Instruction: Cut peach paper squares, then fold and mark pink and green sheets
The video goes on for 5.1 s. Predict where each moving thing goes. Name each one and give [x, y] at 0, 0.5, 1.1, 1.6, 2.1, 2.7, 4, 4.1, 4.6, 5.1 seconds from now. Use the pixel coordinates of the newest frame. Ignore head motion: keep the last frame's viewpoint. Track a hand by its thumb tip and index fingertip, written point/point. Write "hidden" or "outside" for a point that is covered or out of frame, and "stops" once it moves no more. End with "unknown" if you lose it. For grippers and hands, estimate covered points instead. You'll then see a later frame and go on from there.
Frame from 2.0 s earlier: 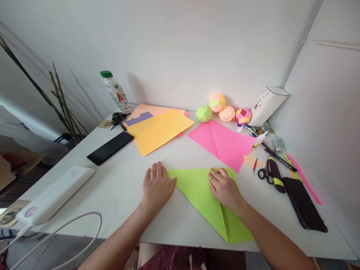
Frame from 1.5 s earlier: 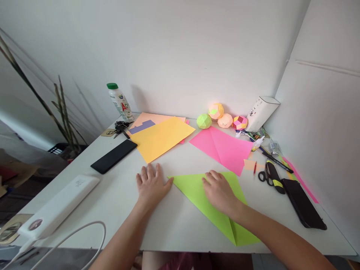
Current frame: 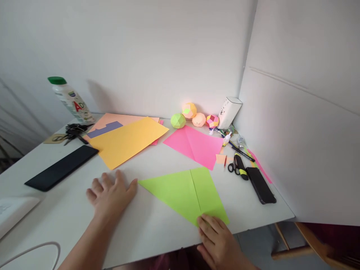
green paper sheet: [190, 195] [189, 198] [188, 196] [186, 196] [186, 194] [177, 195] [188, 198] [188, 197] [186, 194] [186, 195]
red pen refill: [225, 162] [225, 162] [211, 163] [193, 165] [197, 172] [187, 189] [196, 164] [197, 166] stops
small peach paper rectangle: [220, 159] [220, 159] [219, 157] [214, 155] stops
left hand: [132, 178]/[117, 172] [184, 202]/[187, 182] [185, 205]/[186, 181] [184, 205]/[184, 181] [182, 207]/[185, 183] [176, 208]/[164, 182] [193, 207]/[188, 182] [193, 207]/[188, 183] stops
right hand: [199, 242]/[194, 232] [216, 189]/[211, 186] [227, 160]/[225, 165] [188, 177]/[179, 168] [195, 175]/[188, 169] [185, 193]/[179, 187] [185, 162]/[187, 169] [185, 165]/[189, 170] stops

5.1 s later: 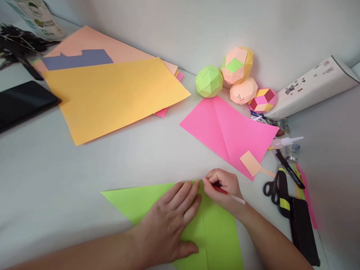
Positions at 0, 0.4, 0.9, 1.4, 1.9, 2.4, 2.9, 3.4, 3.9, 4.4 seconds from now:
green paper sheet: [194, 222] [194, 222] [194, 222] [190, 210] [182, 196] [180, 198] [181, 195] stops
red pen refill: [224, 192] [224, 192] [224, 192] [241, 178] [215, 222] [212, 222] outside outside stops
left hand: [203, 250]/[200, 197] [202, 250]/[200, 198] [202, 250]/[200, 197] [194, 233]/[194, 186] [181, 208]/[188, 185] [190, 250]/[186, 195] stops
right hand: [206, 180]/[214, 190] [206, 180]/[214, 191] [205, 180]/[214, 191] [229, 167]/[225, 168] [200, 219]/[195, 213] [200, 218]/[194, 213] outside outside stops

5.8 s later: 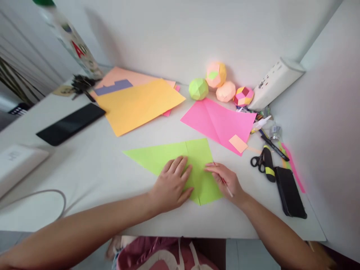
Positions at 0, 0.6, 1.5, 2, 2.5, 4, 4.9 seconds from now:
green paper sheet: [186, 165] [187, 168] [189, 170] [168, 184] [168, 183] [172, 190] [166, 167]
red pen refill: [223, 181] [221, 181] [221, 182] [219, 183] [215, 185] [218, 175] [215, 167]
small peach paper rectangle: [238, 143] [238, 143] [238, 143] [238, 143] [238, 143] [204, 159] [203, 167]
left hand: [192, 185]/[190, 167] [179, 156]/[172, 145] [169, 152]/[170, 152] unknown
right hand: [213, 174]/[206, 172] [211, 177]/[204, 173] [212, 178]/[205, 174] [212, 178]/[204, 175] [210, 181]/[204, 180] [212, 169]/[205, 165] [215, 170]/[206, 166]

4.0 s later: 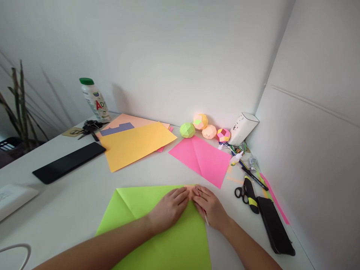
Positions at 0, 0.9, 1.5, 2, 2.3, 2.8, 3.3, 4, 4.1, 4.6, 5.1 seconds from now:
green paper sheet: [156, 229] [152, 202] [152, 197] [153, 196] [154, 196] [154, 196] [154, 197] [155, 196] stops
red pen refill: [202, 207] [200, 199] [204, 197] [211, 198] stops
small peach paper rectangle: [191, 192] [190, 200] stops
right hand: [196, 201]/[190, 198] [200, 203]/[192, 199] [202, 200]/[195, 195] [202, 193]/[198, 191] stops

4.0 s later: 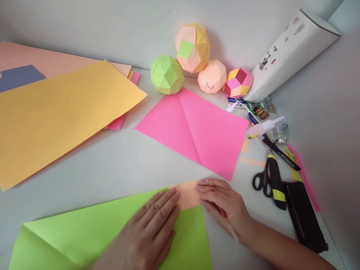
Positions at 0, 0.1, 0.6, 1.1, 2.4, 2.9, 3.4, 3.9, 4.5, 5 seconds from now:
green paper sheet: [107, 236] [108, 236] [108, 235] [110, 234] [109, 236] [109, 237] [109, 237] [109, 237] [108, 238] [109, 245]
left hand: [175, 229]/[183, 212] [175, 229]/[182, 212] [175, 228]/[183, 213] [175, 228]/[184, 212] [175, 228]/[182, 215] [175, 228]/[182, 212] [176, 228]/[181, 214] [176, 230]/[182, 214] [172, 229]/[179, 215] [180, 239]/[181, 213]

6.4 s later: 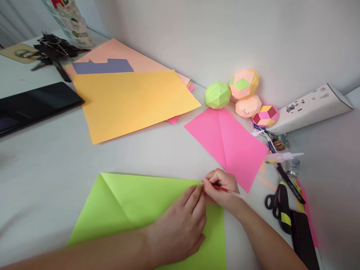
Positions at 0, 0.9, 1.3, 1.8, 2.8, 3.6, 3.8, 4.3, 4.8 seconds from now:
green paper sheet: [151, 221] [151, 223] [151, 225] [152, 226] [145, 188] [146, 191] [146, 194] [147, 190] [152, 196]
red pen refill: [223, 189] [222, 189] [232, 179] [239, 187] [219, 258] outside [121, 255] [214, 256] [229, 239]
small peach paper rectangle: [210, 197] [210, 198] [213, 193] [213, 194] [194, 214] [205, 210] [200, 217] [201, 223] [200, 223]
left hand: [208, 234]/[206, 204] [207, 234]/[205, 204] [208, 234]/[206, 203] [204, 235]/[203, 202] [183, 199]/[186, 177] [193, 218]/[200, 205] [197, 217]/[203, 205] [188, 211]/[188, 211] [184, 219]/[190, 220]
right hand: [205, 180]/[213, 189] [205, 181]/[213, 189] [214, 169]/[220, 177] [232, 172]/[221, 172] [198, 242]/[191, 236] [157, 259]/[144, 258] [112, 268]/outside [206, 246]/[194, 257] [211, 232]/[204, 227]

